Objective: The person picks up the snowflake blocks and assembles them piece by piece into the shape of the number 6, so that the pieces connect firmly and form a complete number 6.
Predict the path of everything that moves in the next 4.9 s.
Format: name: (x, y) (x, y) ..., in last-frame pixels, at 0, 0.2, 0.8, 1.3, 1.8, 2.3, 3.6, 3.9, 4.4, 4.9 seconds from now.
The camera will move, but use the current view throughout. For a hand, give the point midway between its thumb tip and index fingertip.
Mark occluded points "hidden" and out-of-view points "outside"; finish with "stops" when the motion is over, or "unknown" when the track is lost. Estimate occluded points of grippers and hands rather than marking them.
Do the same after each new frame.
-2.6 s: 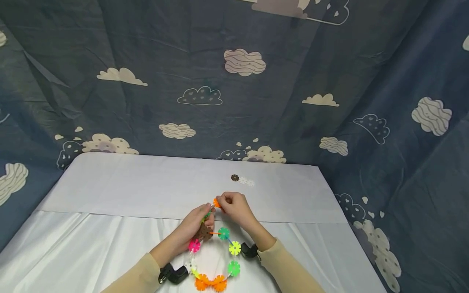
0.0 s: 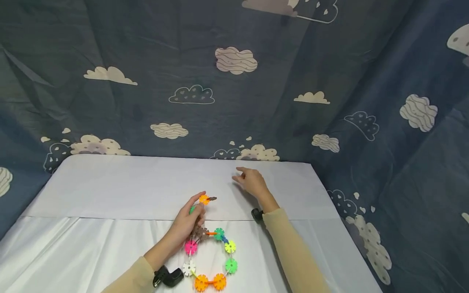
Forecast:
orange snowflake block: (204, 199) (204, 199) (201, 201) (203, 202) (203, 204) (202, 205) (198, 204) stops
dark brown snowflake block: (213, 199) (212, 199) (209, 198) (211, 201) (211, 202) (209, 203) stops
white snowflake block: (233, 184) (230, 187) (221, 197) (219, 198) (217, 202) (216, 202) stops
white snowflake block: (245, 183) (245, 183) (245, 183) (245, 183) (245, 183) (245, 183) (222, 200) stops
right hand: (238, 175) (241, 176) (230, 195) (228, 197) (224, 202) (249, 180) (227, 202) stops

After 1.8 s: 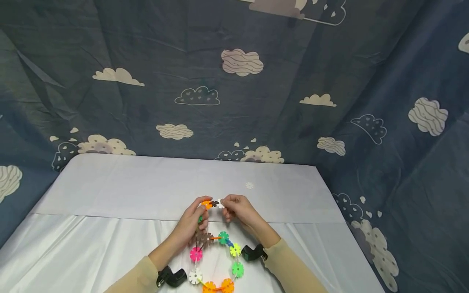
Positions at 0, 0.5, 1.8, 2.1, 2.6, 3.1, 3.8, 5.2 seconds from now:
multicolored snowflake block assembly: (215, 254) (215, 253) (215, 253) (218, 253) (218, 253) (218, 255) (220, 254) (211, 197)
orange snowflake block: (207, 205) (205, 206) (202, 205) (202, 207) (200, 208) (201, 207) (205, 208) (204, 164)
dark brown snowflake block: (215, 203) (213, 204) (210, 205) (210, 206) (209, 206) (209, 205) (212, 205) (210, 162)
white snowflake block: (221, 203) (220, 204) (217, 205) (218, 205) (217, 204) (217, 204) (219, 203) (216, 162)
white snowflake block: (249, 186) (249, 186) (226, 202) (226, 201) (224, 200) (227, 201) (228, 201) (223, 162)
left hand: (215, 200) (215, 203) (217, 204) (218, 205) (218, 205) (217, 205) (219, 206) (212, 164)
right hand: (228, 203) (253, 182) (231, 203) (231, 203) (229, 202) (231, 205) (235, 238) (227, 185)

